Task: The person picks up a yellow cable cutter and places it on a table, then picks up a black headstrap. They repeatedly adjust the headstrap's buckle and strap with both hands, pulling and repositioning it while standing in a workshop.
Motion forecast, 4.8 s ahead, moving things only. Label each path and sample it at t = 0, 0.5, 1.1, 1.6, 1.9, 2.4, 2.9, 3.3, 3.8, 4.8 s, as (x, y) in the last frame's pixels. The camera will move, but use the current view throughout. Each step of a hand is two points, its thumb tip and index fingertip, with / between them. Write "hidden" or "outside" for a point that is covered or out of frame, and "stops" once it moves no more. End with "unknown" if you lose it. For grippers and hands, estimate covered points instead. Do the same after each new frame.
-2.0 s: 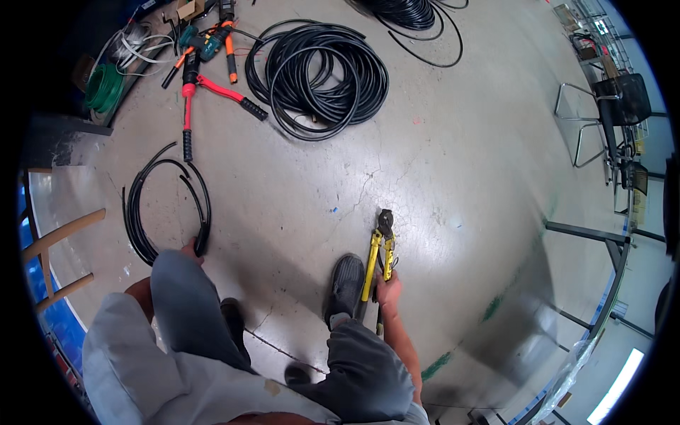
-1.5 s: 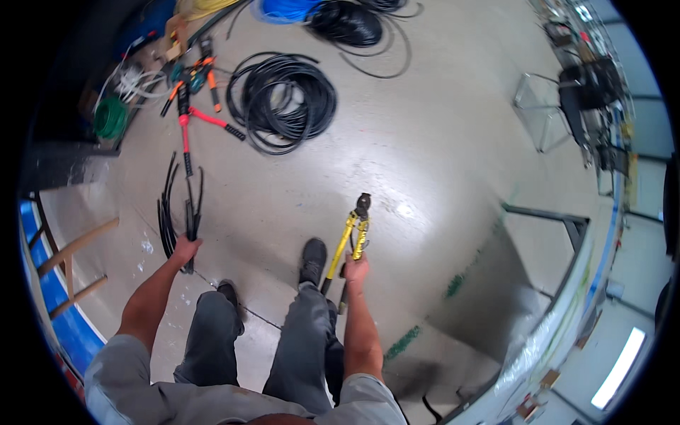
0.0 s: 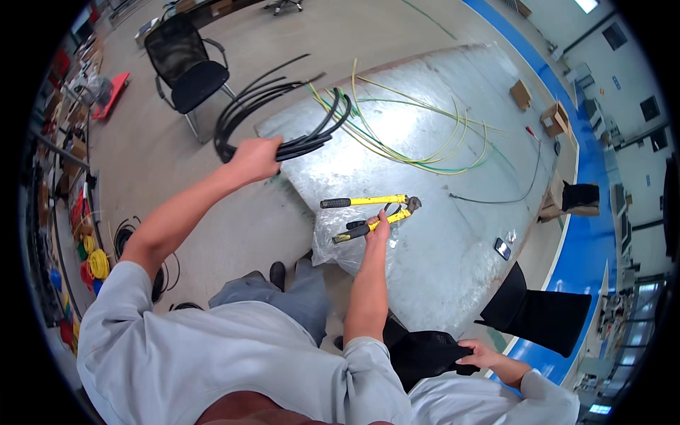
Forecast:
yellow cable cutter: (377, 212) (366, 224) (377, 226) (344, 247) (258, 302) (219, 320) (219, 311) stops
small coil of black cable: (278, 122) (350, 151) stops
black pouch with buckle strap: (427, 356) (427, 356) (427, 356) (427, 356) (386, 364) (302, 368) (270, 368) (242, 367) (132, 341) (172, 298)
black tape measure: (355, 225) (358, 235) (360, 246) (363, 238) stops
left hand: (277, 159)/(277, 149) (345, 198)/(342, 180) (318, 194)/(327, 190) (344, 255)/(399, 248) (351, 329)/(380, 327) (325, 349)/(329, 342) (326, 224)/(303, 247) (310, 216)/(312, 225) (215, 136)/(222, 135) (221, 138)/(225, 138)
right hand: (384, 208)/(381, 215) (372, 215)/(374, 216) (350, 221)/(354, 229) (284, 260)/(288, 266) (230, 298)/(228, 303) (230, 315)/(233, 319) (255, 381)/(274, 388) (242, 396)/(251, 403) (124, 293)/(130, 292) (147, 311)/(153, 311)

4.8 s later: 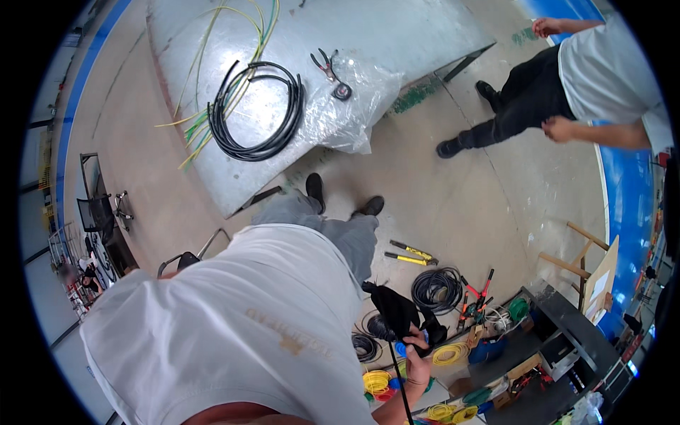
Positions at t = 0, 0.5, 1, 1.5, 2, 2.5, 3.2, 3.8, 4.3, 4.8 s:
black pouch with buckle strap: (397, 313) (363, 331) (380, 318) (392, 321) (406, 287) (425, 300) (406, 310) (382, 295) (394, 284) hidden
left hand: (237, 251)/(238, 247) (229, 227)/(230, 221) (342, 320)/(367, 318) (372, 305)/(424, 294) (402, 278)/(437, 253) (394, 300)/(423, 286) (426, 289)/(436, 287) (409, 328)/(419, 328) (413, 265)/(433, 254) (230, 240)/(231, 237)
right hand: (406, 349)/(406, 341) (357, 359)/(363, 347) (378, 358)/(366, 343) (385, 376)/(384, 351) (364, 345)/(365, 335) (506, 385)/(526, 357) (355, 377)/(364, 364) (395, 326)/(404, 323) (403, 317)/(407, 315) (336, 349)/(337, 345)

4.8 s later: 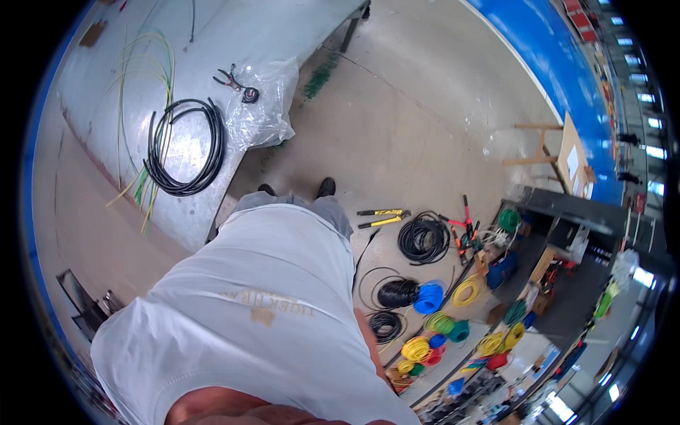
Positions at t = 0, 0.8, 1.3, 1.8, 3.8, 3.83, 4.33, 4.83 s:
black pouch with buckle strap: hidden hidden hidden (168, 260) (212, 210) (212, 210) (219, 215) (227, 211)
left hand: (208, 270)/(208, 268) (207, 271)/(210, 277) (195, 270)/(202, 280) (180, 255)/(190, 268) (215, 220)/(217, 207) (215, 220)/(217, 207) (220, 224)/(222, 216) (217, 210)/(227, 221)
right hand: (348, 326)/(348, 322) (339, 298)/(337, 293) (347, 303)/(342, 300) (434, 239)/(433, 225) (225, 213)/(215, 196) (226, 212)/(217, 195) (230, 214)/(230, 207) (236, 200)/(241, 211)

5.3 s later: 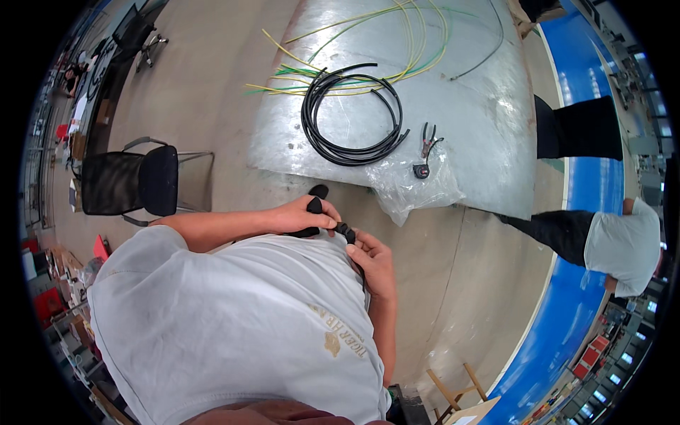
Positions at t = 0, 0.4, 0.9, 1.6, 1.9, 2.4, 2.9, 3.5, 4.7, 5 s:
black pouch with buckle strap: (339, 226) (303, 208) (277, 223) (282, 254) (264, 256) (226, 253) (225, 247) (228, 249) (231, 241) (229, 240)
left hand: (335, 225)/(337, 227) (301, 219)/(308, 204) (277, 236)/(278, 220) (287, 265)/(281, 248) (267, 267)/(264, 254) (227, 261)/(233, 251) (229, 255)/(230, 243) (228, 249)/(232, 242) (233, 244)/(237, 237) (233, 243)/(236, 236)
right hand: (348, 248)/(349, 231) (315, 220)/(317, 200) (300, 227)/(288, 201) (290, 259)/(281, 245) (273, 258)/(270, 246) (234, 253)/(232, 245) (231, 244)/(232, 238) (237, 248)/(237, 237) stops

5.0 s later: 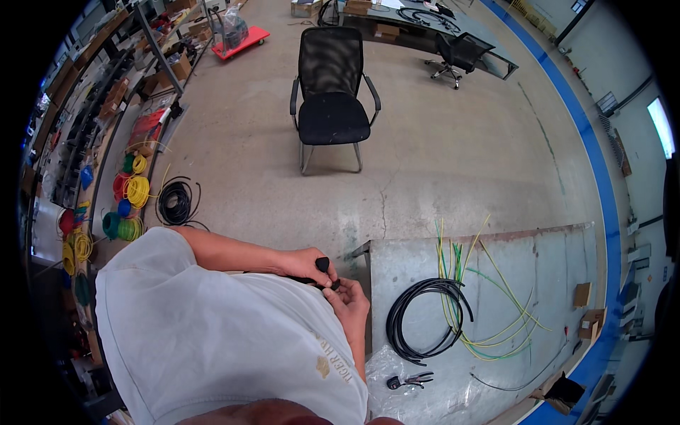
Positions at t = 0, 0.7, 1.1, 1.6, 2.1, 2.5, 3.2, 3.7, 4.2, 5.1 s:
black pouch with buckle strap: (329, 277) (330, 276) (325, 277) (339, 277) (335, 269) (334, 260) (332, 249) (346, 247) (359, 250) (369, 251)
left hand: (329, 284)/(333, 282) (329, 280)/(331, 279) (330, 275)/(329, 277) (338, 283)/(337, 278) (335, 268)/(334, 267) (333, 259)/(334, 258) (330, 243)/(342, 245) (339, 253)/(354, 240) (354, 248)/(366, 245) (369, 253)/(365, 261)
right hand: (327, 290)/(336, 282) (329, 289)/(336, 281) (334, 284)/(333, 278) (346, 286)/(343, 276) (345, 276)/(339, 278) (339, 278)/(340, 283) (342, 255)/(343, 252) (353, 249)/(348, 248) (361, 256)/(368, 254) (379, 238)/(376, 241)

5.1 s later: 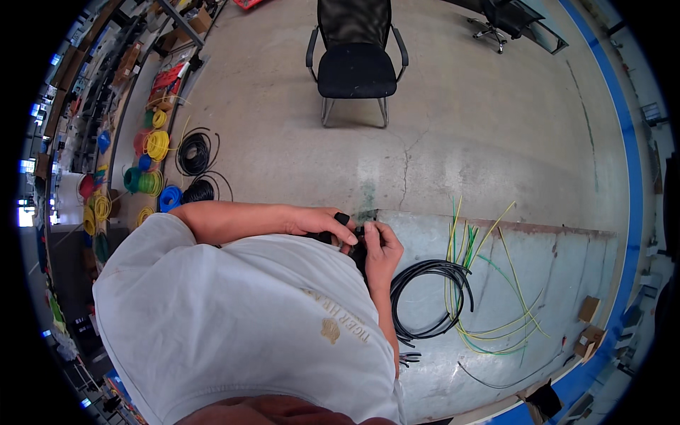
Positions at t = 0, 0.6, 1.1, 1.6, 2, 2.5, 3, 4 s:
black pouch with buckle strap: (355, 238) (357, 239) (357, 236) (358, 236) (359, 235) (367, 233) (382, 177) (356, 93)
left hand: (353, 242)/(351, 247) (352, 243)/(359, 236) (354, 245)/(364, 236) (357, 244)/(369, 230) (356, 249)/(373, 227) (361, 243)/(369, 231) (372, 185)/(387, 177) (371, 96)/(382, 106)
right hand: (369, 225)/(366, 226) (371, 244)/(373, 242) (368, 243)/(368, 236) (369, 242)/(366, 232) (366, 245)/(370, 241) (376, 239)/(384, 238) (392, 182)/(392, 180) (386, 129)/(391, 118)

